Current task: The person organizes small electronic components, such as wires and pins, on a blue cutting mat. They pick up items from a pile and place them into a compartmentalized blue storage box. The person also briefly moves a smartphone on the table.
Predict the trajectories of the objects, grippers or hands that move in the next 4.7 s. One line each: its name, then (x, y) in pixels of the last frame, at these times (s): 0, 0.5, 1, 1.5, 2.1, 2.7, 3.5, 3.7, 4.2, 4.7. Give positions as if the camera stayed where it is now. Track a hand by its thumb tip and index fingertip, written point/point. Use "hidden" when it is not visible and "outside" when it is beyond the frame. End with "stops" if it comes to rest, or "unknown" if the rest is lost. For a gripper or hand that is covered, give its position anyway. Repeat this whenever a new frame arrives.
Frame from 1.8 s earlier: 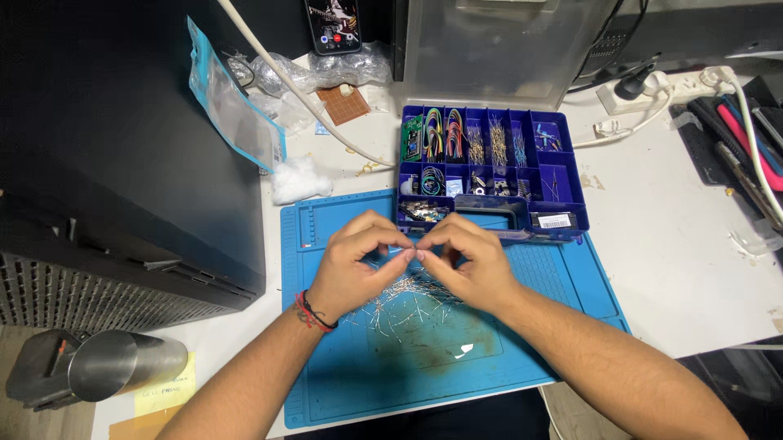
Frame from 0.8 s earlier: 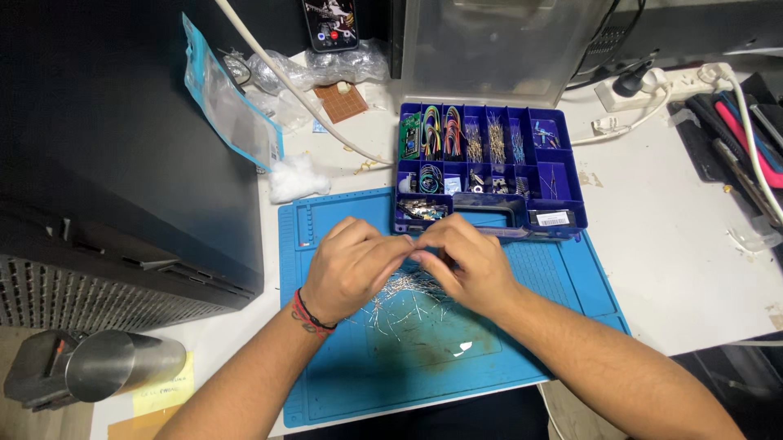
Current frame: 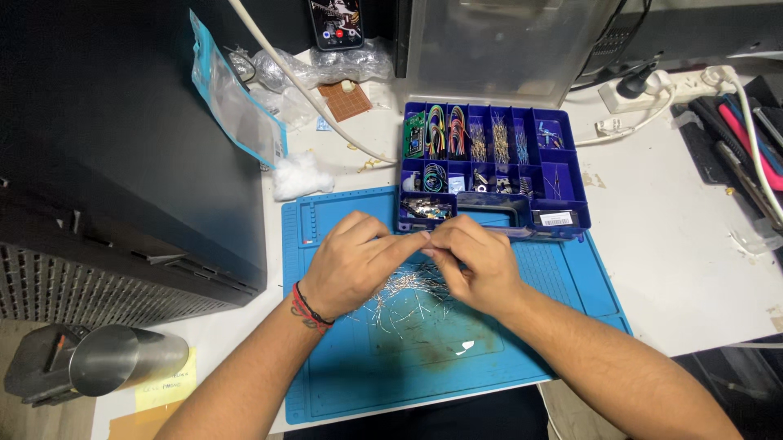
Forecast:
left hand: (404, 241)/(426, 231) (387, 223)/(401, 209) (397, 230)/(397, 227) (408, 232)/(416, 223) (408, 238)/(416, 233) (411, 239)/(416, 235) (404, 234)/(409, 234) (402, 227)/(404, 226) (413, 238)/(416, 235) (405, 231)/(410, 228)
right hand: (428, 243)/(427, 249) (398, 291)/(402, 288) (400, 287)/(407, 287) (425, 246)/(421, 244) (426, 236)/(426, 233) (424, 241)/(426, 239) (429, 238)/(431, 238) (442, 231)/(445, 225) (426, 236)/(424, 236) (437, 227)/(437, 233)

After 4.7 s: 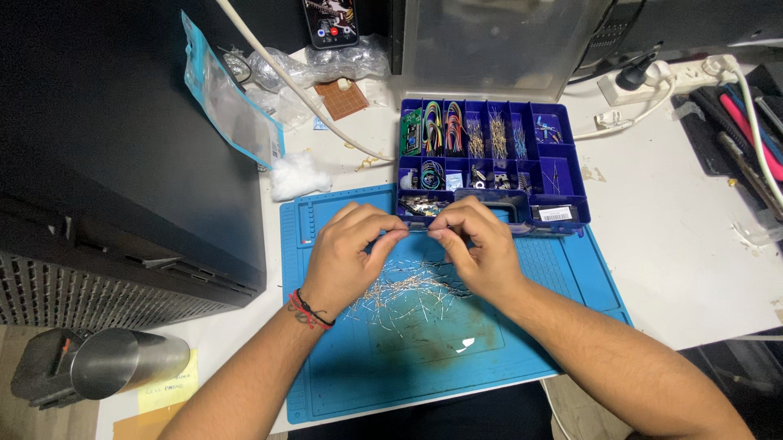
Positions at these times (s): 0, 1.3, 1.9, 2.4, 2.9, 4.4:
small bunch of thin wire-lead components: (417, 230) (415, 235) (489, 162) hidden hidden hidden
pile of loose wire-lead components: (405, 290) (405, 290) (405, 290) (405, 290) (374, 303) (413, 288)
left hand: (401, 229)/(406, 226) (405, 241)/(412, 236) (409, 238)/(402, 210) (382, 224)/(390, 206) (312, 195)/(324, 179) (412, 252)/(411, 225)
right hand: (434, 224)/(434, 230) (419, 237)/(419, 236) (492, 161)/(496, 161) (482, 125)/(488, 113) (365, 341)/(342, 279) (415, 233)/(414, 223)

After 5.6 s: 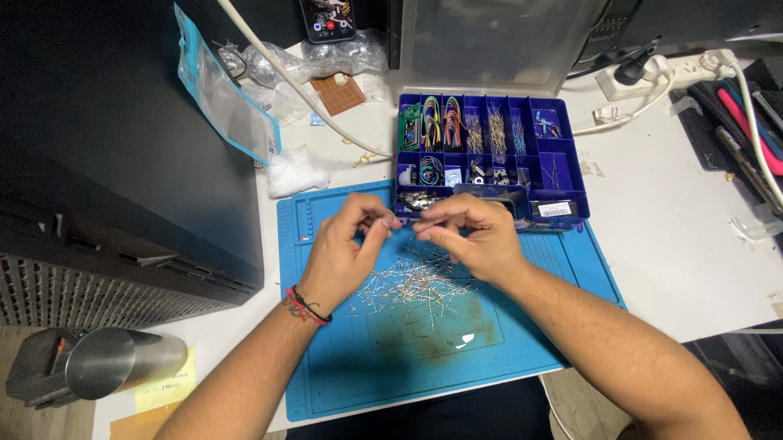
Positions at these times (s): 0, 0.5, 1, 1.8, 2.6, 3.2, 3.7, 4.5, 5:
small bunch of thin wire-lead components: (406, 224) (415, 238) (409, 233) (402, 225) (412, 226) (409, 229) (409, 222) (414, 203) (413, 220)
left hand: (387, 219)/(387, 216) (410, 240)/(415, 233) (402, 237)/(411, 233) (393, 229)/(399, 227) (404, 233)/(408, 224) (402, 232)/(405, 227) (400, 230)/(403, 224) (384, 218)/(401, 210) (399, 223)/(405, 216)
right hand: (420, 232)/(425, 217) (418, 239)/(423, 236) (418, 230)/(413, 221) (441, 215)/(435, 206) (418, 223)/(415, 223) (414, 226)/(414, 224) (421, 218)/(418, 218) (433, 200)/(429, 201) (423, 220)/(424, 214)

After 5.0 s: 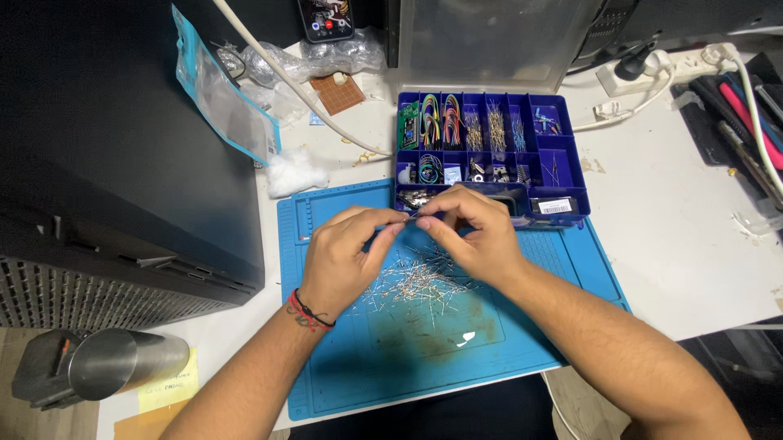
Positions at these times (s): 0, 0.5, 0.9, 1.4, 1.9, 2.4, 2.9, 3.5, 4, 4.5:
right hand: (422, 217)/(423, 211) (415, 224)/(417, 224) (418, 220)/(417, 223) (419, 220)/(416, 224) (416, 223)/(415, 227) (413, 222)/(413, 226) (430, 207)/(428, 206) (412, 226)/(413, 218) (412, 227)/(412, 223) (411, 232)/(411, 227)

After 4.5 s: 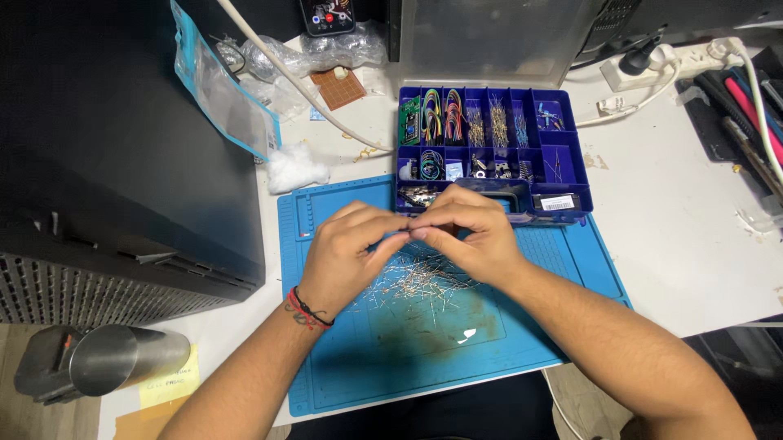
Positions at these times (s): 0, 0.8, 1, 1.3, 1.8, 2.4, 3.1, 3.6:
left hand: (409, 231)/(414, 222) (397, 214)/(404, 211) (397, 217)/(405, 215) (400, 225)/(409, 221) (405, 226)/(414, 218) (407, 227)/(411, 217) (407, 227)/(411, 218) (412, 233)/(413, 224)
right hand: (413, 229)/(413, 225) (414, 287)/(417, 280) (408, 277)/(416, 276) (414, 260)/(417, 261) (425, 222)/(425, 221) (421, 219)/(423, 223) (425, 224)/(428, 218) (423, 225)/(428, 225)

